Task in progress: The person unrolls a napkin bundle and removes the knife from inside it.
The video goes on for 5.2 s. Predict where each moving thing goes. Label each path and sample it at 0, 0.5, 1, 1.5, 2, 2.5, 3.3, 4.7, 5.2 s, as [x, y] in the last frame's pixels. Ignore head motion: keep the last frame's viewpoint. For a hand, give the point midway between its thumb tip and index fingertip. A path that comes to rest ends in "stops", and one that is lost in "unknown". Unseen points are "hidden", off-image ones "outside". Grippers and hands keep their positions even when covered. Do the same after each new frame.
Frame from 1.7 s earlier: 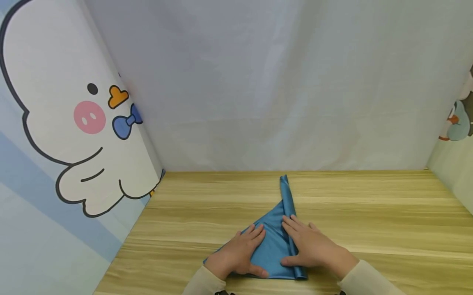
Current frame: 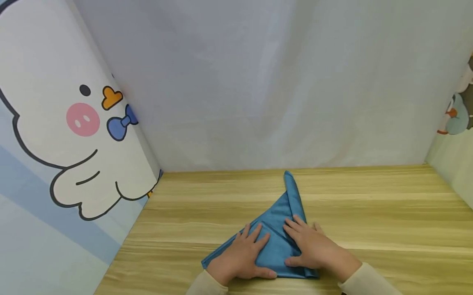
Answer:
blue cloth napkin: [276, 239] [277, 239] [278, 238] [279, 237] [280, 237] [281, 236] [264, 236] [238, 238] [247, 231]
right hand: [277, 238] [282, 236] [289, 235] [293, 233] unknown

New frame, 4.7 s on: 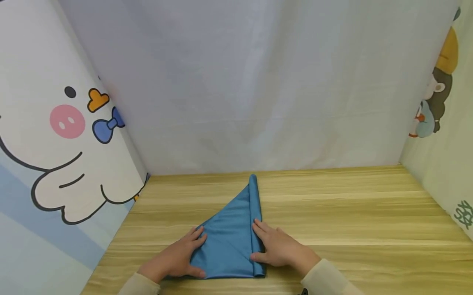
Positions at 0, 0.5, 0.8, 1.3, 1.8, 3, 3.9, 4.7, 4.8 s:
blue cloth napkin: [225, 238] [234, 232] [238, 232] stops
left hand: [207, 247] [234, 243] [237, 245] [235, 245] stops

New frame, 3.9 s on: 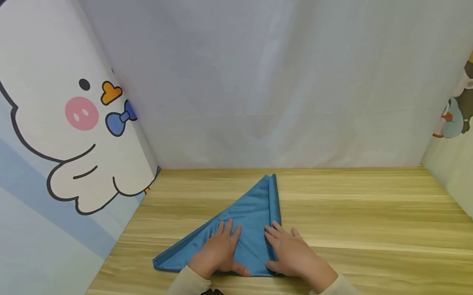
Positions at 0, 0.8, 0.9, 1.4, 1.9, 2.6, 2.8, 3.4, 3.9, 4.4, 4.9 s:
right hand: [260, 243] [268, 241] [270, 241] [276, 242] [278, 242] [266, 243] [266, 245] [274, 244] [279, 242] [284, 241] [289, 242]

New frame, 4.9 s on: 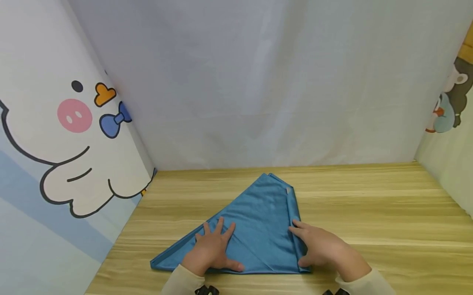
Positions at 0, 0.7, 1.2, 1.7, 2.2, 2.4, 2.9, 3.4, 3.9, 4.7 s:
silver table knife: [289, 192] [289, 191] [289, 191] [290, 192] [291, 191] [292, 192] [294, 190] [300, 193] [301, 197] [301, 196]
left hand: [237, 238] [252, 231] unknown
right hand: [286, 240] [281, 235] [272, 234] [278, 233] [284, 232] [285, 232] [288, 231] [297, 230] [299, 230] [291, 229]

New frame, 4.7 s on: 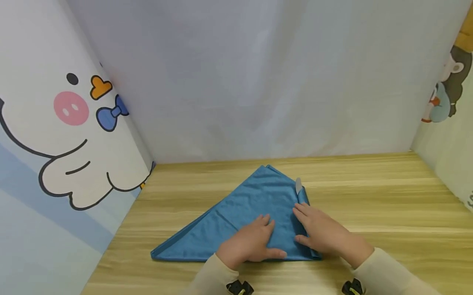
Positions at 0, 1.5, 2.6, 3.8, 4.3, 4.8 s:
silver table knife: [299, 188] [300, 189] [304, 186] [311, 192] stops
right hand: [288, 219] [299, 220] [305, 220] [305, 226] [305, 227] [296, 223]

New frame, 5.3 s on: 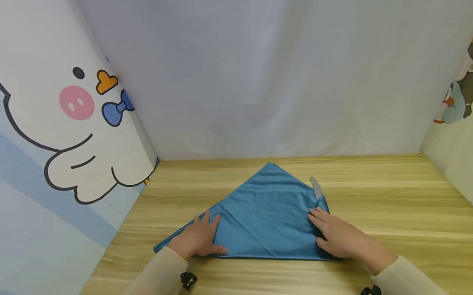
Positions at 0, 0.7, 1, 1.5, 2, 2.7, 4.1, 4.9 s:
silver table knife: [318, 193] [319, 193] [320, 194] [321, 194] [322, 193] [330, 199] stops
right hand: [303, 222] [311, 222] [313, 221] [315, 221] [317, 220] [328, 220] [327, 225] [331, 223]

